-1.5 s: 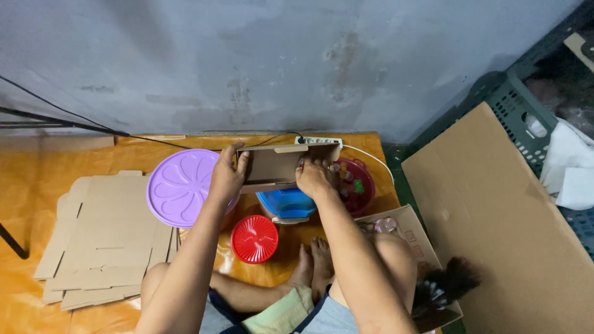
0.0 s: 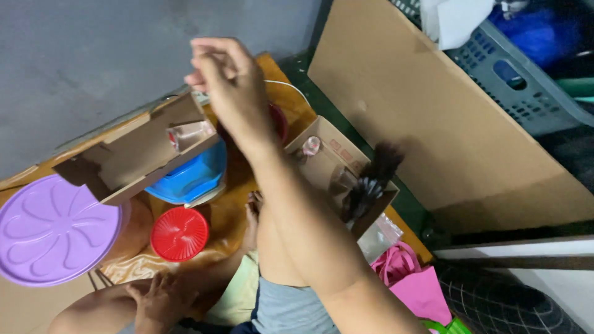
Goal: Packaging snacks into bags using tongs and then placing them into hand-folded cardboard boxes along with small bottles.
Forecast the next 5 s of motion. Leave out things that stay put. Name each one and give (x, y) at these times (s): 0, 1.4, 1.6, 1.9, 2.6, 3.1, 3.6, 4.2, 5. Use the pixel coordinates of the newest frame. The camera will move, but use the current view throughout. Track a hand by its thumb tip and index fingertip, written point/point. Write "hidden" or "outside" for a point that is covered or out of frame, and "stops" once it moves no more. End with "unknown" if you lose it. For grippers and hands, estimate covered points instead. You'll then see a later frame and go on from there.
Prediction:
left hand: (192, 295)/(180, 280) (170, 293)/(175, 274) (142, 260)/(138, 251) (152, 256)/(147, 251) (144, 248)/(146, 254) stops
right hand: (199, 58)/(194, 45) (230, 49)/(226, 53) (257, 94)/(256, 97) (258, 116)/(259, 121) (244, 119)/(249, 121) (245, 122)/(250, 124) (235, 130)/(241, 130) (230, 129)/(237, 126) (225, 126)/(232, 123)

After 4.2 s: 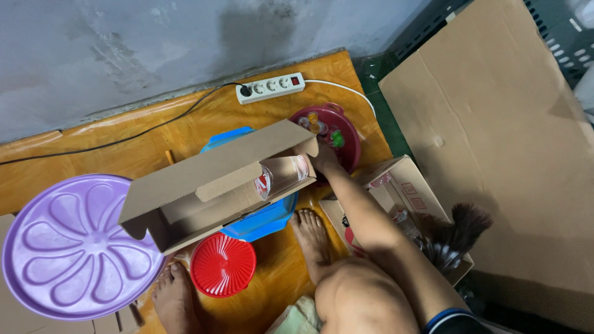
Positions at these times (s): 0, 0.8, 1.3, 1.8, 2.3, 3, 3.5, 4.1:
handful of small jelly cups: hidden hidden hidden (368, 106) (294, 194) (301, 178) (273, 160) (273, 160)
left hand: (174, 266)/(170, 267) (174, 267)/(174, 264) (173, 266)/(173, 263) (172, 283)/(163, 271) outside/(161, 270) outside/(170, 272) (177, 329)/(190, 286) outside/(200, 290)
right hand: (299, 147)/(303, 142) (299, 148)/(302, 141) (304, 146)/(305, 134) (372, 103)/(367, 98) (297, 173)/(283, 190) (302, 160)/(273, 164) (310, 162)/(280, 159) (356, 159)/(345, 170)

